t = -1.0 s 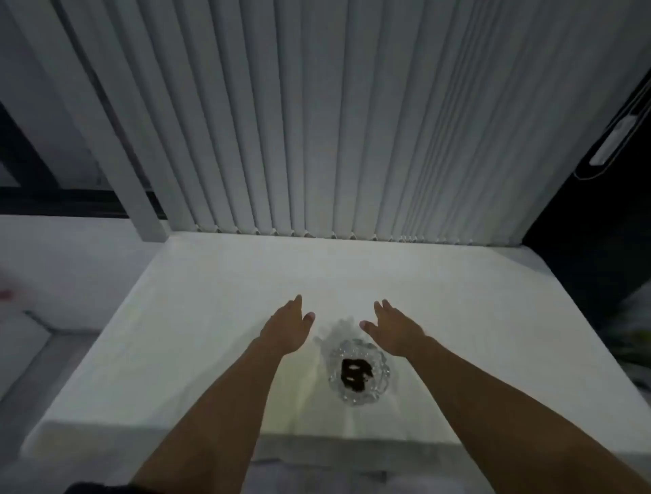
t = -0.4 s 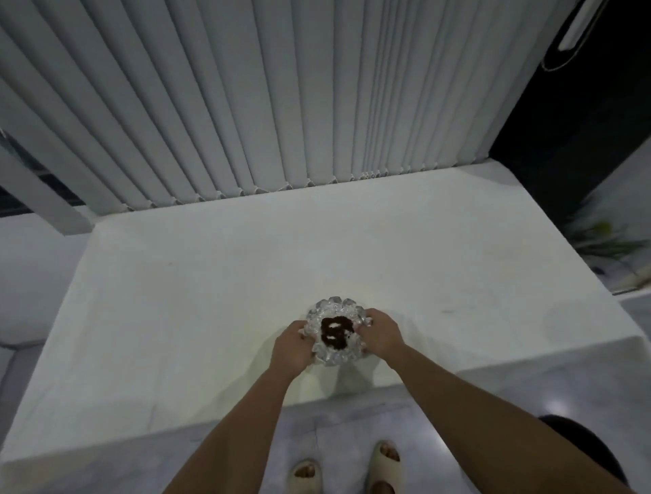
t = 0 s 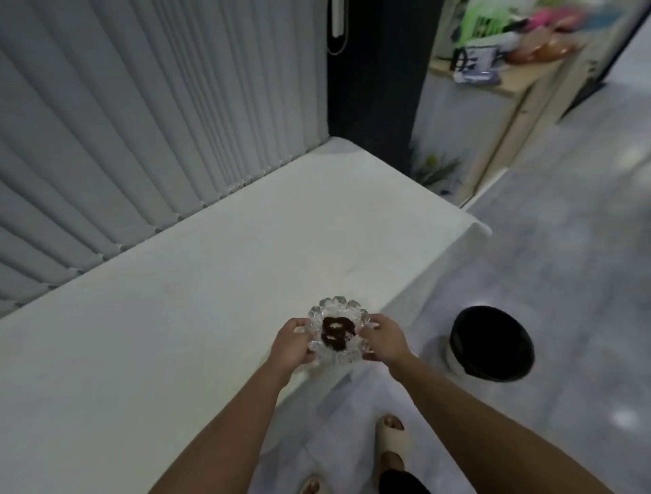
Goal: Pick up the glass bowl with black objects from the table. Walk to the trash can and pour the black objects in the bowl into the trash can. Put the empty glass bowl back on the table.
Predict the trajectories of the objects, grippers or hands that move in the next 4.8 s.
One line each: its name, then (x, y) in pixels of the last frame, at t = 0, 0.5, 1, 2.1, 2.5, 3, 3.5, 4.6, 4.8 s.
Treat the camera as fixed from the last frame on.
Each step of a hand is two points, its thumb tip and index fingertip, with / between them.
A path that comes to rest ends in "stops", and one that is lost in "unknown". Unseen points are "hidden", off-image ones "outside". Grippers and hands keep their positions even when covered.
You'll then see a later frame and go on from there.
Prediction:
scalloped clear glass bowl: (339, 330) (531, 348) (549, 336) (498, 332) (501, 339) (496, 340) (496, 352) (488, 352) (498, 346)
left hand: (311, 337)/(314, 327) (494, 334)/(494, 329) (523, 328)/(518, 322) (479, 326)/(484, 320) (481, 332)/(488, 324) (480, 338)/(486, 326) (457, 329)/(454, 314) stops
right hand: (361, 330)/(360, 322) (545, 357)/(537, 355) (556, 349)/(548, 339) (506, 346)/(513, 331) (510, 350)/(515, 337) (503, 351)/(504, 336) (504, 366)/(509, 350) (498, 366)/(495, 349) (507, 355)/(512, 345)

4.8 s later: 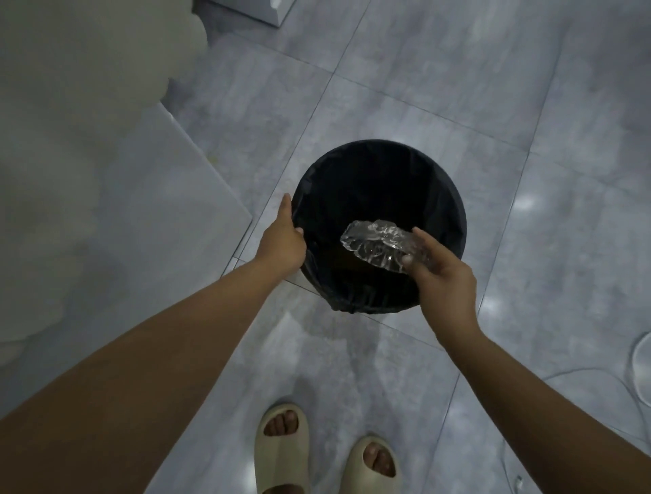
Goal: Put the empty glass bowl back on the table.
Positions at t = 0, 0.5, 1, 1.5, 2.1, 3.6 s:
scalloped clear glass bowl: (384, 245) (390, 208) (447, 79) hidden hidden hidden
left hand: (303, 228)/(294, 189) (360, 205)/(349, 201) (364, 100)/(345, 106) unknown
right hand: (408, 257)/(417, 226) (421, 225)/(405, 227) (574, 68)/(497, 129) unknown

